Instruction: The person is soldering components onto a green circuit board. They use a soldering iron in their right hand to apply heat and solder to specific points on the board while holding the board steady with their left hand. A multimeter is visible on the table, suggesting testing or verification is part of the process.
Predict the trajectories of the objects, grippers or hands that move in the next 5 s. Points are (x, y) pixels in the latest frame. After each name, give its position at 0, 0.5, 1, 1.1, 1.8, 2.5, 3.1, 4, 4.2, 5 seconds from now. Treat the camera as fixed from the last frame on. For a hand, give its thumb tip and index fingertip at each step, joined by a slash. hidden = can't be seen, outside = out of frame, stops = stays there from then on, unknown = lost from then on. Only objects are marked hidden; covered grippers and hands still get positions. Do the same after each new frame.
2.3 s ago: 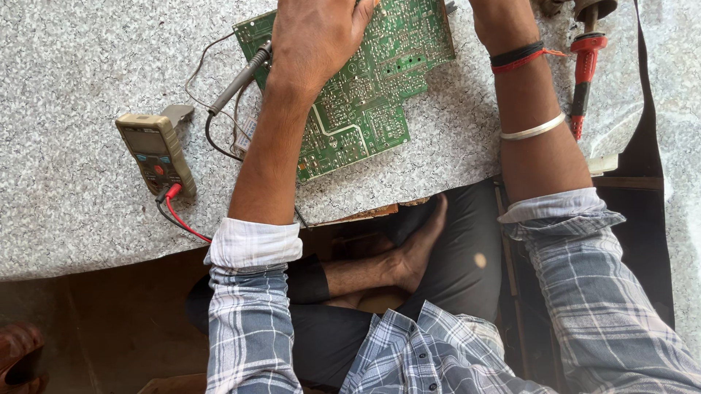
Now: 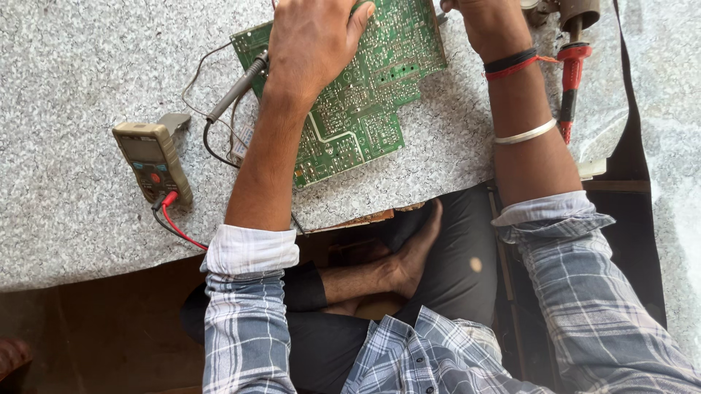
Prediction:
left hand: (373, 10)/(356, 2) (374, 10)/(352, 11) (372, 11)/(350, 20) (371, 8)/(348, 17) (363, 14)/(345, 11) (363, 12)/(345, 12) stops

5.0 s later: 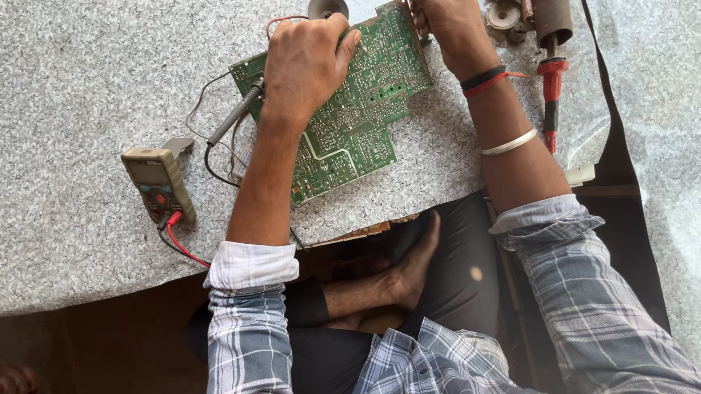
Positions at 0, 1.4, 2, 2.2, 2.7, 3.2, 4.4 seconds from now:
right hand: outside/(414, 12) outside/(417, 0) outside outside outside outside outside

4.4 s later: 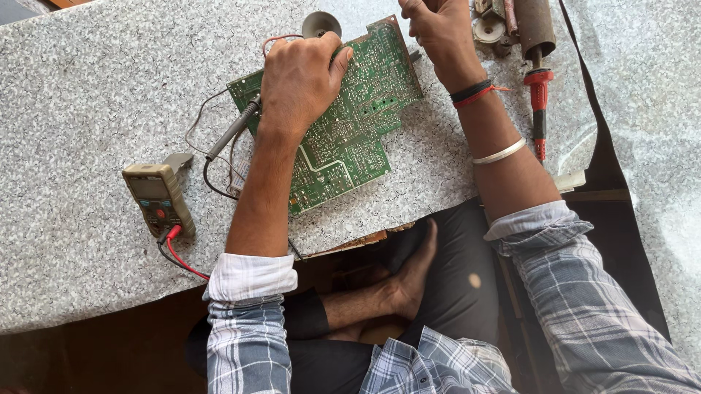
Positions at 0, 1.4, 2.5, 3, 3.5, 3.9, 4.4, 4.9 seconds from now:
right hand: outside/(404, 16) (394, 7)/(392, 24) (392, 9)/(392, 18) (392, 7)/(395, 19) (392, 11)/(392, 21) (399, 11)/(398, 22) (394, 11)/(395, 22) (392, 9)/(395, 17)

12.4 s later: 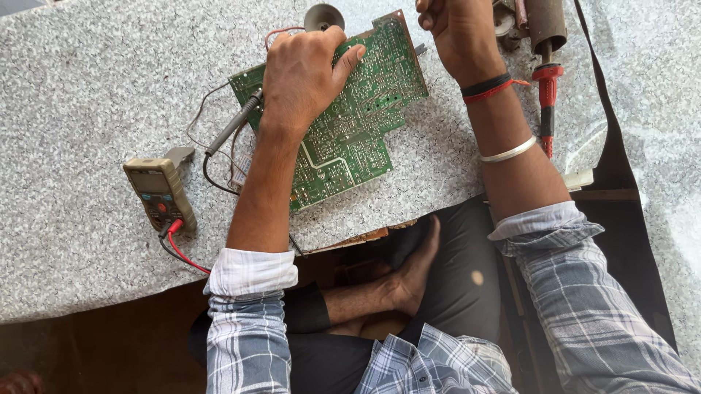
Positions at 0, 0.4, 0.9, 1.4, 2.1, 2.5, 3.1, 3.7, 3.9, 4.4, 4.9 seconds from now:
right hand: outside outside/(429, 2) outside/(414, 3) outside/(416, 0) outside/(416, 6) outside/(412, 10) outside/(409, 9) stops

